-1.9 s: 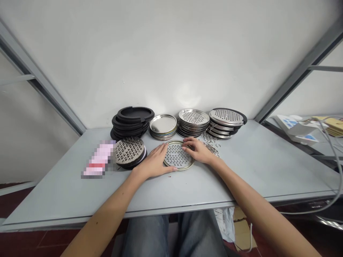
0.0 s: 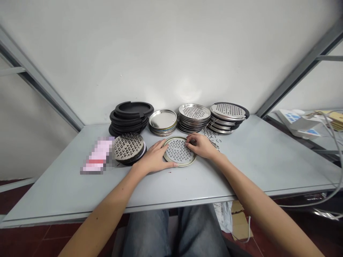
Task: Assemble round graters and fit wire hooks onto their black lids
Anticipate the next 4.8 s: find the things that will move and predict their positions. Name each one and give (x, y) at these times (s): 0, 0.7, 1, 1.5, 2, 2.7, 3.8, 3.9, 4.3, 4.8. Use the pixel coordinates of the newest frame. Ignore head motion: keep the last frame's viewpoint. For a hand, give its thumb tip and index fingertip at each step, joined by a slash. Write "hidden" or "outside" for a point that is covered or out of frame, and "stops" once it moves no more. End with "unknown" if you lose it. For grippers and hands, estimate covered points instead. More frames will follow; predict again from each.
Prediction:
left hand: (177, 166)/(171, 145) (179, 162)/(174, 142) (182, 168)/(176, 144) (182, 171)/(174, 143) (181, 170)/(173, 143) (181, 176)/(173, 146) unknown
right hand: (188, 144)/(187, 145) (188, 142)/(185, 143) (186, 145)/(183, 146) (181, 150)/(178, 142) (178, 151)/(177, 142) (179, 146)/(177, 143) (179, 146)/(176, 146) (179, 146)/(176, 146) (180, 145)/(177, 147) (182, 143)/(178, 145)

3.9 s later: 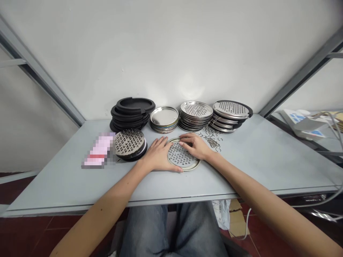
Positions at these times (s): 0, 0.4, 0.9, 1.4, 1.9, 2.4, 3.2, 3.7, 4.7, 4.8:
gold-rimmed metal tray with perforated insert: (183, 154) (183, 154) (182, 153) (180, 148) (176, 148) stops
left hand: (182, 173)/(174, 143) (182, 173)/(175, 143) (180, 172)/(174, 142) (179, 164)/(171, 137) (179, 166)/(170, 136) unknown
right hand: (180, 144)/(177, 143) (181, 142)/(178, 144) (183, 140)/(179, 142) (188, 134)/(184, 134) (184, 140)/(182, 129) (186, 139)/(183, 136) (192, 116)/(190, 113) (193, 116)/(190, 116) (201, 113)/(195, 112) (202, 113)/(196, 112)

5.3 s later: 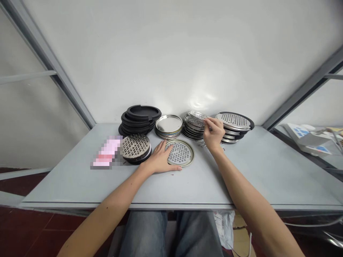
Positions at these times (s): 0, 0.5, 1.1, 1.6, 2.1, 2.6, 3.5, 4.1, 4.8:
perforated silver grater disc: (202, 118) (202, 117) (201, 117) (197, 118) (197, 119) (201, 114) (192, 129) (183, 144) (182, 149)
right hand: (207, 122)/(201, 121) (208, 121)/(203, 120) (205, 123)/(200, 121) (197, 126)/(195, 123) (199, 125)/(194, 125) (202, 124)/(197, 124) (214, 126)/(210, 127) (197, 132)/(195, 133) (192, 139)/(188, 138)

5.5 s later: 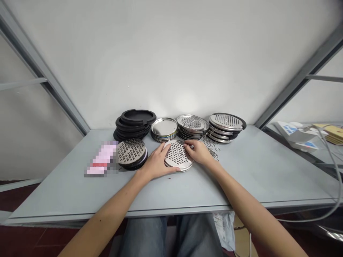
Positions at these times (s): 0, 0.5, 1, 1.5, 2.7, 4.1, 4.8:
perforated silver grater disc: (177, 156) (178, 156) (176, 157) (177, 157) (179, 152) (179, 145) (180, 156)
left hand: (180, 171)/(172, 144) (179, 171)/(173, 145) (178, 172)/(171, 148) (178, 173)/(171, 146) (173, 154)/(164, 135) (173, 152)/(174, 146) (176, 155)/(169, 139)
right hand: (185, 145)/(183, 145) (185, 145)/(182, 145) (183, 146)/(180, 143) (182, 147)/(178, 146) (187, 141)/(189, 135) (185, 152)/(184, 139) (187, 143)/(185, 145)

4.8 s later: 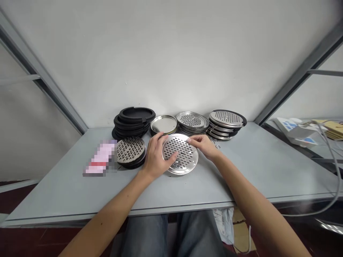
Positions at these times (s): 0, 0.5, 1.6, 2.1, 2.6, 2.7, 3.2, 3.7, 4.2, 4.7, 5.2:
perforated silver grater disc: (180, 153) (177, 155) (173, 157) (176, 154) (177, 153) (178, 154) (176, 154) (175, 154) (175, 155) stops
left hand: (176, 153)/(169, 136) (183, 173)/(176, 142) (182, 170)/(175, 139) (178, 165)/(168, 142) stops
right hand: (187, 141)/(185, 143) (185, 138)/(187, 149) (178, 150)/(172, 143) (180, 151)/(177, 142) (184, 165)/(178, 143) (183, 165)/(178, 143) (177, 153)/(174, 141) (175, 155)/(172, 143) (175, 155)/(173, 142) (180, 151)/(174, 143) (181, 151)/(174, 144)

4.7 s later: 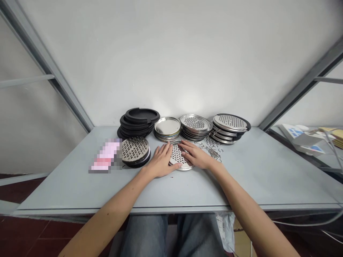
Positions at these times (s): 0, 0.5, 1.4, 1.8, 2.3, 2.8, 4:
perforated silver grater disc: (180, 156) (181, 156) (182, 156) (187, 154) stops
round black lid: (143, 115) (143, 115) (143, 115) (143, 115) (142, 116) (141, 115) (129, 116)
left hand: (181, 164)/(174, 145) (180, 162)/(175, 145) (180, 162)/(176, 146) (179, 168)/(177, 150) (143, 121)/(142, 112) (132, 121)/(136, 118) (124, 128)/(130, 120)
right hand: (183, 153)/(177, 144) (184, 153)/(177, 145) (186, 152)/(181, 145) (191, 150)/(186, 142) stops

